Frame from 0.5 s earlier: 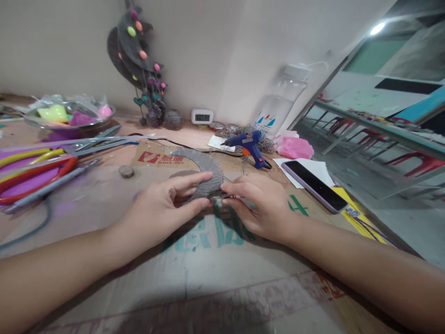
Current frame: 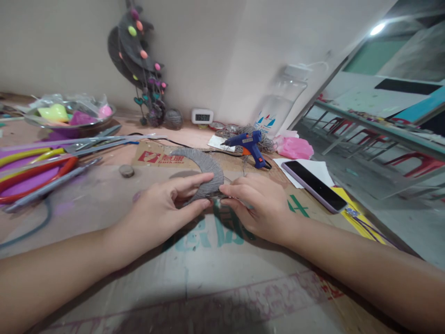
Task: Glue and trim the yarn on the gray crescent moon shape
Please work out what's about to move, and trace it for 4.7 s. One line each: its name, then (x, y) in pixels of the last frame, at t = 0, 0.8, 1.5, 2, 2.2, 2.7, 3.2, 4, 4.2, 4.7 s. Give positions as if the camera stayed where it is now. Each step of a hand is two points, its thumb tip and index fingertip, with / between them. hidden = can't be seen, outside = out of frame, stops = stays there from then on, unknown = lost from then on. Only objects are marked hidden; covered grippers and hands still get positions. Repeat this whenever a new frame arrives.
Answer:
gray yarn-wrapped crescent moon: (211, 171) (212, 171) (212, 170) (212, 171) (213, 171) (214, 163) (212, 162) (210, 159) (218, 160) (225, 167)
small metal thread snips: (221, 199) (221, 199) (220, 198) (220, 198) (221, 199) (228, 203) (224, 196) (226, 193) (246, 180) (253, 173)
left hand: (210, 201)/(212, 176) (213, 199)/(212, 175) (213, 200)/(214, 175) (212, 201)/(211, 175) (212, 201)/(212, 175) (209, 194)/(212, 171) (208, 191)/(209, 169) (205, 190)/(207, 170) (208, 197)/(211, 171) (211, 196)/(208, 207)
right hand: (226, 198)/(222, 192) (226, 198)/(223, 191) (226, 199)/(221, 193) (226, 197)/(220, 193) (227, 199)/(222, 193) (225, 206)/(221, 195) (219, 202)/(218, 188) (219, 203)/(221, 191) (226, 185)/(231, 188) (234, 175)/(240, 187)

